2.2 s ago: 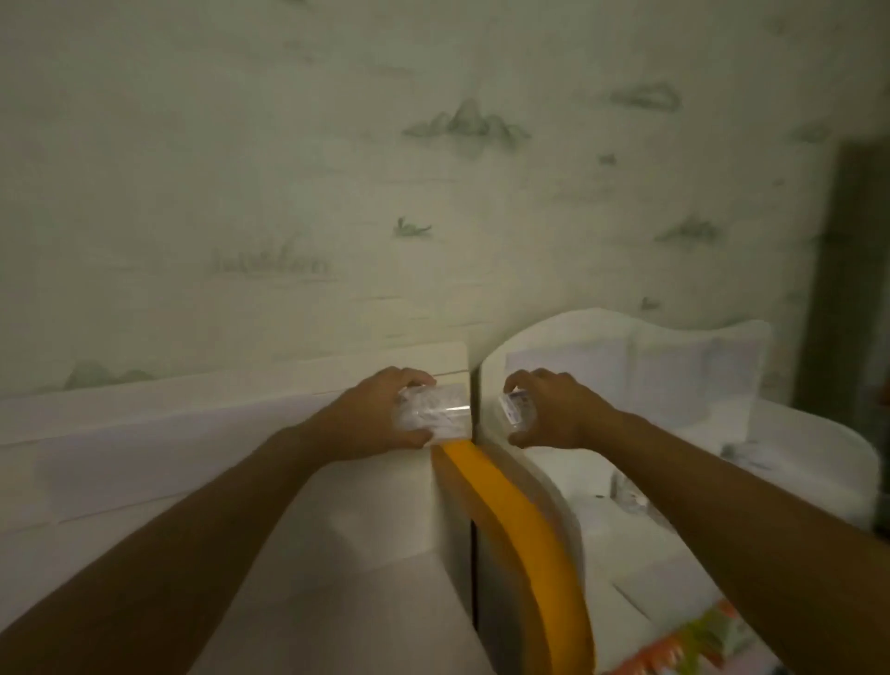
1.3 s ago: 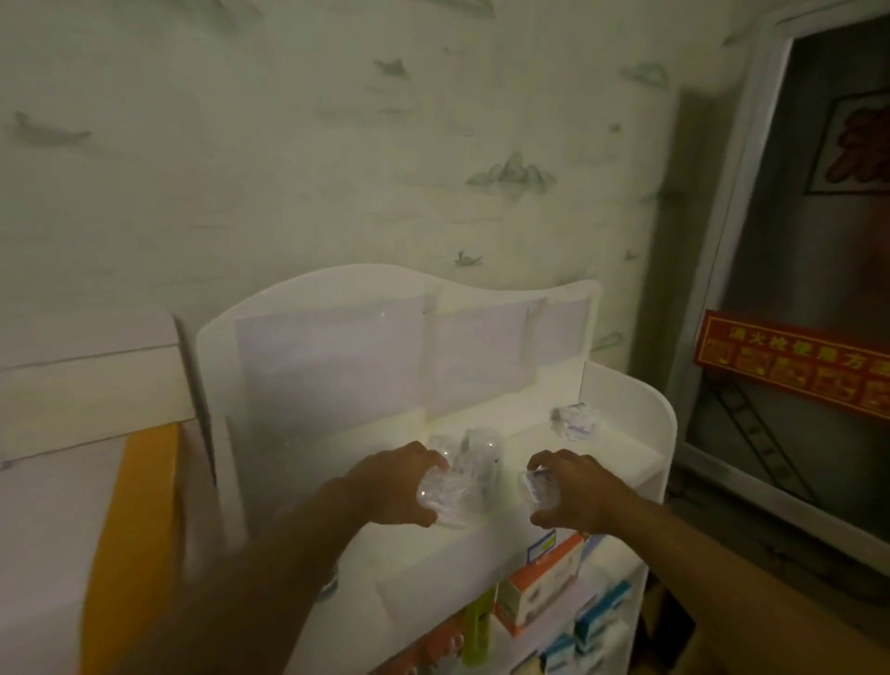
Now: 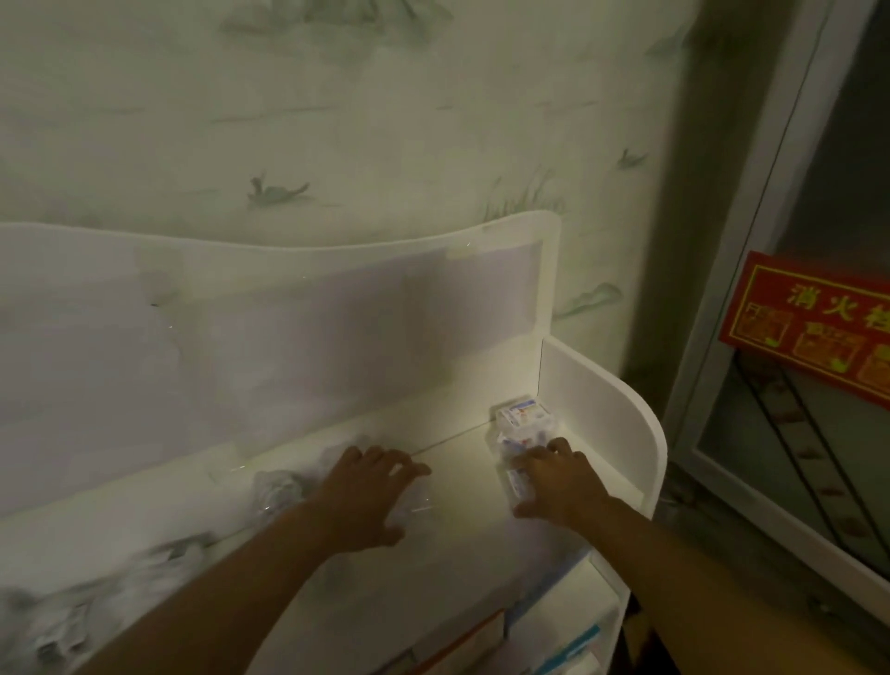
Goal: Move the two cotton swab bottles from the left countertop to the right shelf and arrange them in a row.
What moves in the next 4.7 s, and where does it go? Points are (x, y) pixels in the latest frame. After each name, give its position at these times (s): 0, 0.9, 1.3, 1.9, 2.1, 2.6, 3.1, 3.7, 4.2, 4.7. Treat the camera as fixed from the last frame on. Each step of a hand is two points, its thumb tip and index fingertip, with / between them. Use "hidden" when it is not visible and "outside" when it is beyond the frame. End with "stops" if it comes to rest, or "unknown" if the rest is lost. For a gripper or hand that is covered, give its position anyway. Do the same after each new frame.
left hand: (408, 530)/(427, 461) outside unknown
right hand: (509, 506)/(510, 448) (140, 459)/(141, 407) outside unknown

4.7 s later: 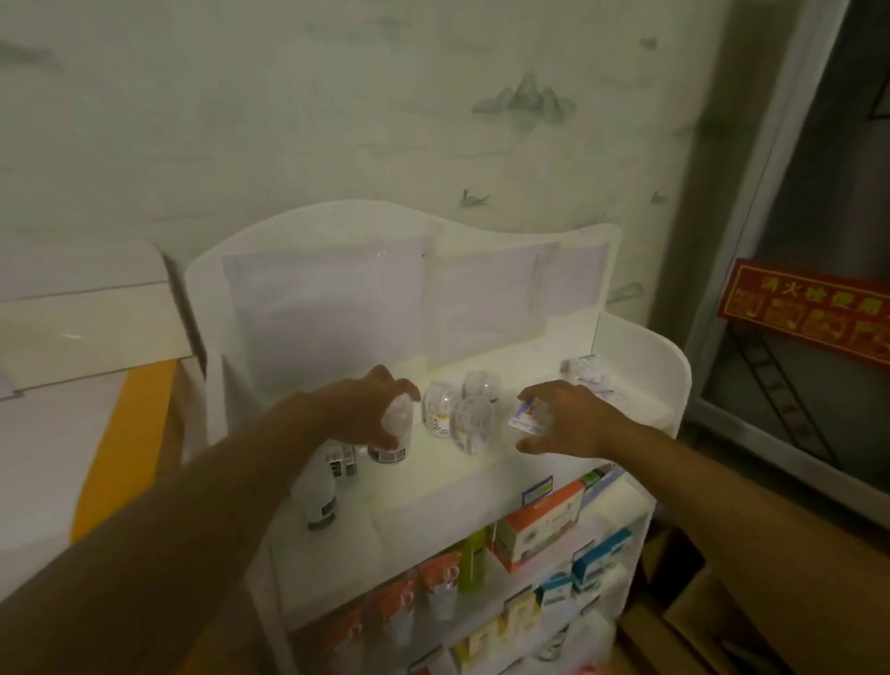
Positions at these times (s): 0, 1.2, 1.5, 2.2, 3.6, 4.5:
cotton swab bottle with black label: (391, 429) hidden hidden (366, 477) stops
small flat cotton swab box: (528, 416) (585, 357) (605, 375) (591, 379) stops
left hand: (398, 444)/(416, 393) (503, 349)/(502, 338) (540, 355)/(541, 349) (455, 346)/(455, 313) unknown
right hand: (514, 445)/(518, 397) (582, 374)/(573, 342) (607, 392)/(600, 365) (537, 338)/(527, 316) outside outside

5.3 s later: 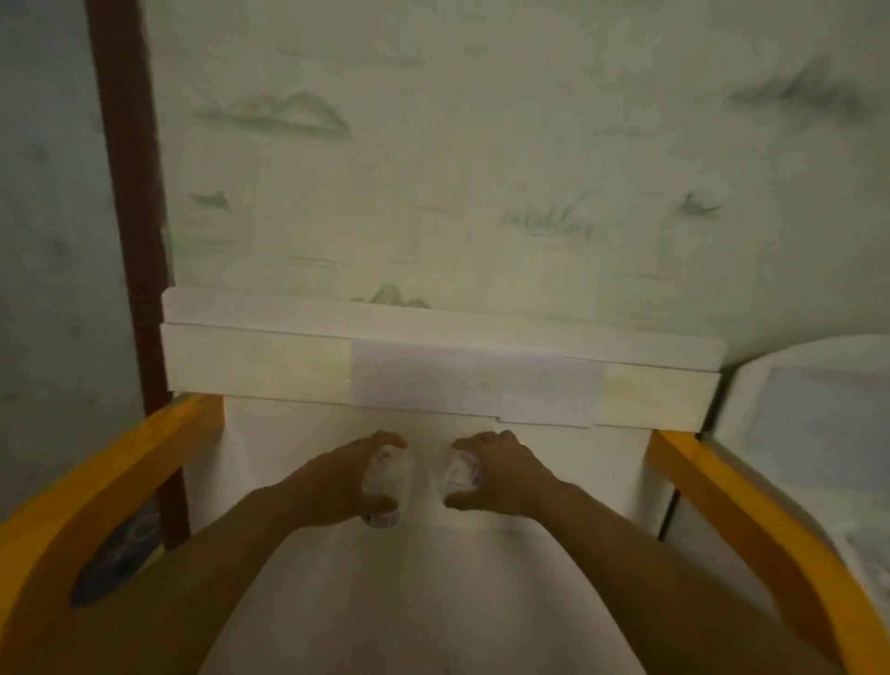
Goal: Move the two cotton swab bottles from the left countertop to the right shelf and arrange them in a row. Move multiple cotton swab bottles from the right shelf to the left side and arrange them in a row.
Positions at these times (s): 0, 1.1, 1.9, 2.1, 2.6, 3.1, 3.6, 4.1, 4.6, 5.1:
cotton swab bottle with black label: (384, 487) outside outside outside outside stops
small flat cotton swab box: (462, 472) outside outside outside outside outside outside outside outside outside
left hand: (404, 511)/(408, 444) outside outside outside outside outside outside outside outside/(864, 539) (870, 599)/(819, 545)
right hand: (443, 503)/(453, 439) outside outside outside outside outside outside outside outside outside/(863, 542)

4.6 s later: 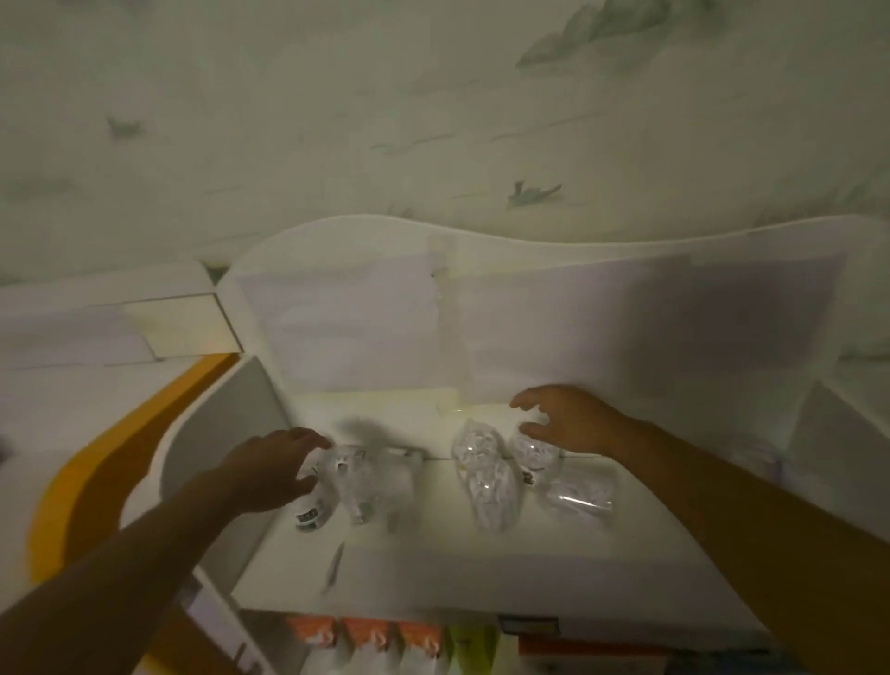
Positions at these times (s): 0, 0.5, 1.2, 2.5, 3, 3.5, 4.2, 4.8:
cotton swab bottle with black label: (357, 490) (357, 490) (366, 488) (384, 497) (413, 499) (455, 502) (520, 502) (520, 506)
cotton swab bottle with black label: (396, 494) (396, 494) (396, 494) (396, 494) (432, 513) (468, 531) (543, 524) (551, 526)
small flat cotton swab box: (745, 461) (767, 474) stops
cotton swab bottle with black label: (313, 504) (313, 504) (313, 504) (298, 508) (344, 510) (402, 515) (428, 509) (452, 503)
cotton swab bottle with black label: hidden hidden (298, 451) (301, 458) (350, 464) (409, 460) (471, 457) (456, 450)
cotton swab bottle with black label: (348, 459) (348, 459) hidden hidden (383, 468) (436, 464) (501, 468) (491, 454)
left hand: (324, 474)/(336, 439) (318, 494)/(328, 447) (348, 512)/(362, 440) (330, 472)/(318, 428) (370, 482)/(370, 439) (429, 488)/(425, 444) (489, 479)/(484, 451) (450, 453)/(454, 425)
right hand: (519, 430)/(512, 407) (400, 463)/(398, 440) (362, 498)/(386, 475) (353, 499)/(369, 452) (392, 498)/(391, 455) (431, 494)/(445, 461) (499, 492)/(498, 444) (481, 465)/(488, 432)

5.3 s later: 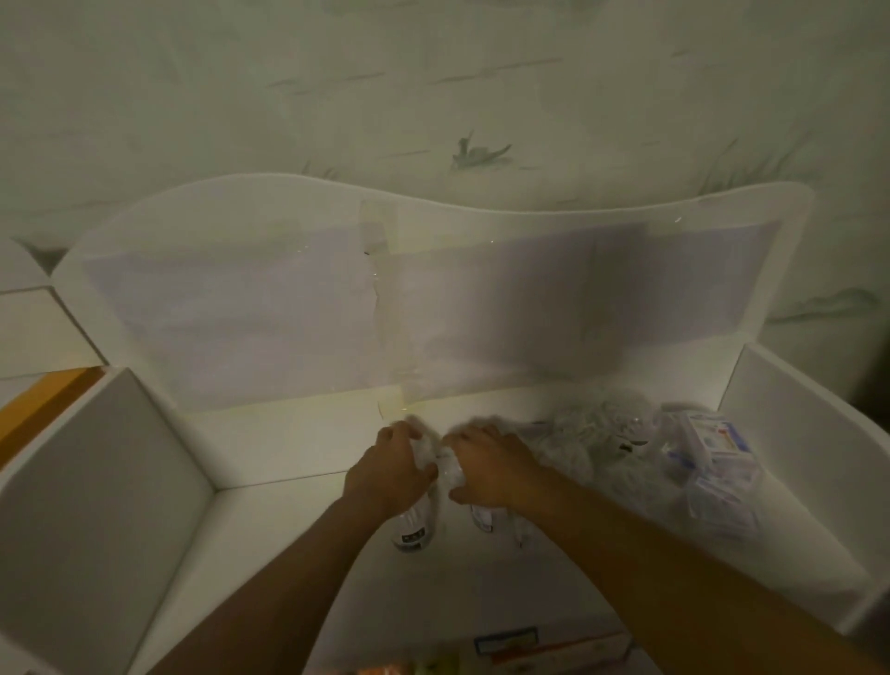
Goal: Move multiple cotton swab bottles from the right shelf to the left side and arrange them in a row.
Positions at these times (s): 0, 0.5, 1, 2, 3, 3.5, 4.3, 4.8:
cotton swab bottle with black label: (484, 509) (484, 509) (484, 509) hidden (484, 488) (433, 484) (310, 526) (306, 524)
cotton swab bottle with black label: (412, 523) (412, 523) (412, 523) hidden (412, 507) (347, 520) (245, 540) (239, 541)
cotton swab bottle with black label: (423, 454) (341, 467) (255, 497) (254, 495) (250, 483) stops
cotton swab bottle with black label: (451, 466) (412, 454) (371, 441) (318, 486) (318, 470) stops
left hand: (437, 462)/(413, 428) (351, 466)/(336, 429) (256, 511)/(251, 455) (230, 494)/(253, 459) (417, 545)/(413, 463) (343, 541)/(340, 467) (236, 562)/(236, 492) (235, 531)/(234, 470)
right hand: (451, 491)/(446, 439) (457, 473)/(457, 454) (354, 464)/(359, 403) (301, 495)/(315, 451) (452, 499)/(462, 450) (410, 509)/(410, 450) (282, 553)/(287, 491) (272, 549)/(287, 482)

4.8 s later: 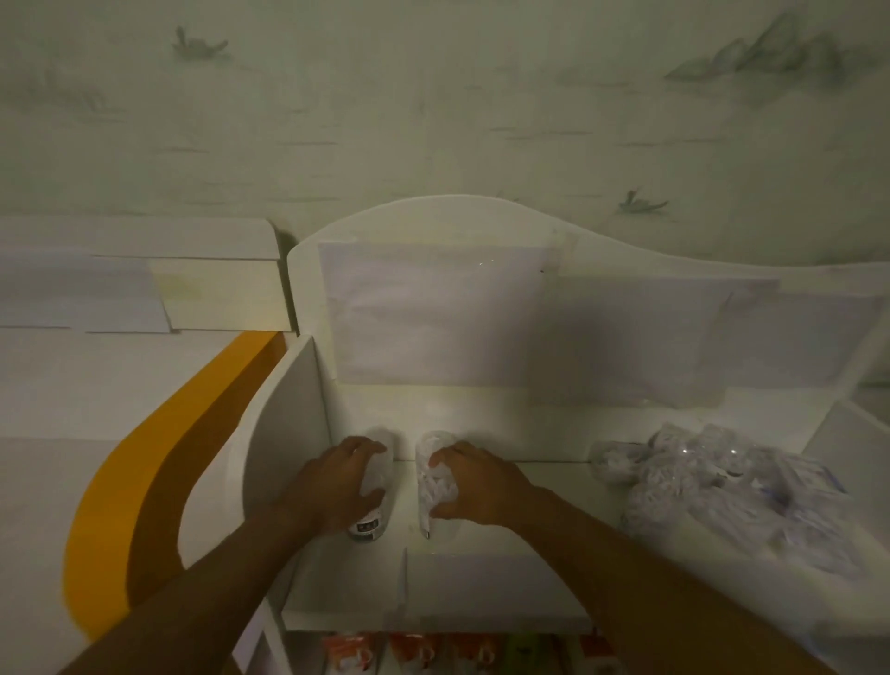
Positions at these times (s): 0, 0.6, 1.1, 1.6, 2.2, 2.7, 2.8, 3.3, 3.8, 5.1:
cotton swab bottle with black label: (649, 511) (649, 511) (674, 513) (673, 509) (667, 511) (598, 503) (572, 517) (463, 544) (439, 556) (431, 559)
cotton swab bottle with black label: (617, 462) (617, 462) (617, 462) (616, 461) (600, 452) (538, 491) (519, 510) (401, 543) (366, 549) (369, 556)
left hand: (390, 488)/(385, 437) (587, 475)/(590, 447) (654, 540)/(641, 475) (617, 478)/(610, 436) (607, 477)/(591, 439) (552, 511)/(547, 461) (534, 527)/(526, 474) (412, 550)/(419, 490) (375, 566)/(386, 504) (396, 522)/(414, 487)
right hand: (427, 508)/(431, 455) (633, 465)/(629, 443) (653, 529)/(655, 483) (648, 528)/(653, 464) (637, 528)/(653, 479) (572, 525)/(574, 466) (549, 537)/(551, 475) (437, 566)/(455, 495) (419, 573)/(439, 507) (447, 559)/(468, 489)

